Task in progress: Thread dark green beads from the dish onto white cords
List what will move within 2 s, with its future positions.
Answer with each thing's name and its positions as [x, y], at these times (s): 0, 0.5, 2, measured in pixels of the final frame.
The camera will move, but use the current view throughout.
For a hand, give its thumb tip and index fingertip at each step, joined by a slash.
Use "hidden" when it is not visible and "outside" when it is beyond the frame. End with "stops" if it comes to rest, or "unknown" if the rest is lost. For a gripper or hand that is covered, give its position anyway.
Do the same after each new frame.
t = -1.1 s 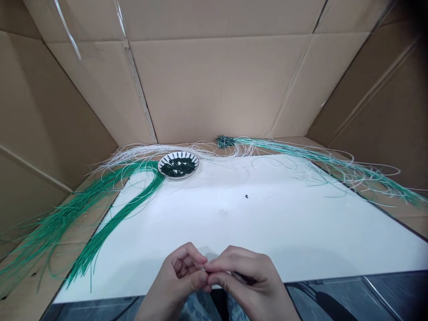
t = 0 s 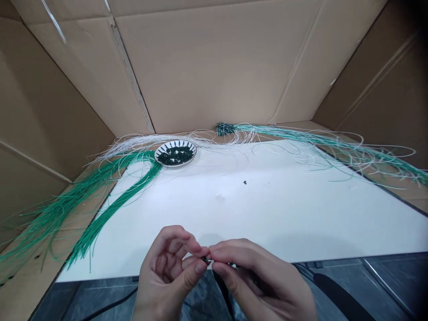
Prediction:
green and white beaded cord: [244, 271] [247, 283] [240, 275]
left hand: [219, 256]/[190, 238] [221, 264]/[180, 244] [211, 265]/[209, 284]
right hand: [214, 265]/[208, 264] [213, 272]/[211, 273] [210, 273]/[202, 269]

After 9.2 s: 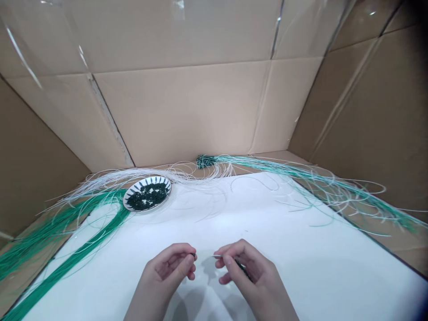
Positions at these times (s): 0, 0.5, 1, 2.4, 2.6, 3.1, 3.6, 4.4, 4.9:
green and white beaded cord: [242, 267] [188, 98] [190, 106] hidden hidden hidden hidden [237, 146] [238, 149]
small dark green bead: [195, 256] [183, 212] [159, 116] hidden hidden [156, 117] [154, 118] [165, 129] [164, 130]
left hand: [197, 254]/[193, 255] [142, 102]/[142, 117] [160, 101]/[167, 119] unknown
right hand: [223, 251]/[223, 265] [195, 103]/[191, 113] [177, 107]/[202, 127] unknown

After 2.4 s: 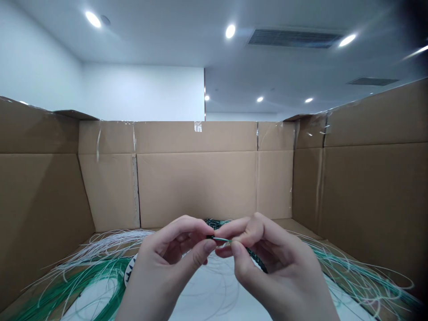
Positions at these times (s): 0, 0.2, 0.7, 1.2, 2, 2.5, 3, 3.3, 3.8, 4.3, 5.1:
green and white beaded cord: [253, 254] [257, 252] [256, 255] [253, 261] [253, 260] [254, 260] [255, 258] [260, 260] [262, 261] [261, 263] [259, 259]
small dark green bead: [210, 237] [213, 239] [213, 235] [212, 234] [213, 236] [215, 239] [216, 242] [217, 244] hidden hidden hidden
left hand: [220, 236]/[215, 242] [222, 237]/[221, 242] [218, 235]/[221, 240] [216, 237]/[221, 239] [209, 235]/[218, 240] [208, 238]/[223, 243] [208, 235]/[222, 250] [210, 239]/[226, 250] [212, 243]/[232, 250] [209, 245]/[234, 248] [209, 246]/[236, 249]
right hand: [230, 249]/[244, 265] [230, 243]/[247, 260] [231, 243]/[242, 263] [233, 248]/[241, 268] [232, 250]/[242, 266] [233, 249]/[242, 268] [232, 249]/[240, 263] [235, 254]/[245, 267] [237, 259]/[248, 267] [237, 257]/[245, 268] [236, 252]/[238, 263]

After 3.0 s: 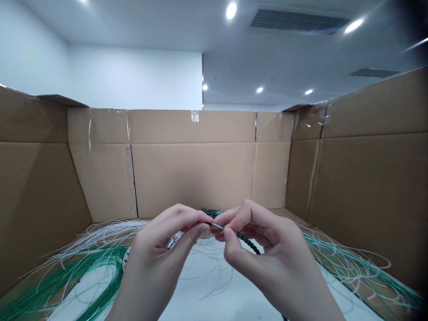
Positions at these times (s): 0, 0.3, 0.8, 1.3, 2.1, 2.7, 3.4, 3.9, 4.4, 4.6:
green and white beaded cord: [248, 242] [253, 243] [254, 244] [253, 246] [251, 243] [261, 288] [246, 320] hidden hidden hidden
left hand: [201, 220]/[215, 235] [203, 225]/[219, 235] [205, 229]/[225, 235] [202, 231]/[227, 232] [203, 232]/[229, 234] [198, 229]/[198, 232] [209, 285]/[209, 289] unknown
right hand: [225, 234]/[233, 247] [228, 238]/[237, 250] [230, 243]/[240, 250] [230, 242]/[238, 252] [229, 236]/[231, 247] [216, 226]/[220, 234] [212, 264]/[210, 265] unknown

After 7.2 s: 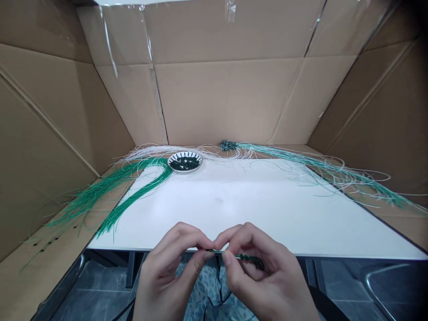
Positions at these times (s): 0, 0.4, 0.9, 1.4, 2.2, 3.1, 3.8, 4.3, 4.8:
green and white beaded cord: [249, 259] [250, 260] [237, 252] [238, 242] [243, 251] [244, 252] [246, 256] [247, 257] [239, 250]
left hand: [206, 247]/[215, 251] [207, 245]/[216, 250] [214, 247]/[214, 250] [209, 238]/[208, 236] [211, 244]/[208, 241] [211, 245]/[212, 243] [215, 246]/[215, 246] [215, 246]/[216, 247] [220, 245]/[213, 235]
right hand: [221, 256]/[230, 264] [221, 255]/[234, 267] [210, 248]/[216, 258] [216, 232]/[221, 247] [214, 243]/[224, 256] [214, 248]/[227, 256] [218, 252]/[226, 259] [218, 254]/[226, 261] [215, 239]/[220, 252]

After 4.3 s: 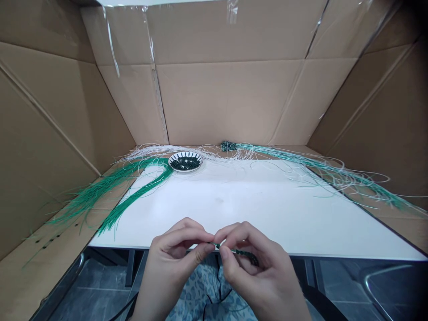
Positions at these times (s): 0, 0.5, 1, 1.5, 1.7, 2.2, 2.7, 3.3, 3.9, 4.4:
green and white beaded cord: [246, 254] [238, 248] [245, 254] [247, 257] [248, 258] [247, 257] [248, 259] [246, 257] stops
left hand: [215, 244]/[215, 244] [219, 243]/[213, 234] [215, 244]/[189, 223] [211, 245]/[189, 221] [204, 242]/[185, 217] [206, 245]/[188, 217] [203, 243]/[191, 220] [203, 244]/[192, 222] [193, 242]/[200, 219] [196, 242]/[200, 213]
right hand: [218, 252]/[226, 258] [215, 237]/[220, 250] [215, 251]/[229, 261] [218, 256]/[229, 264] [217, 255]/[228, 262] [217, 256]/[226, 262] [219, 255]/[226, 262] [223, 251]/[224, 263] [222, 255]/[220, 265] [221, 255]/[215, 264]

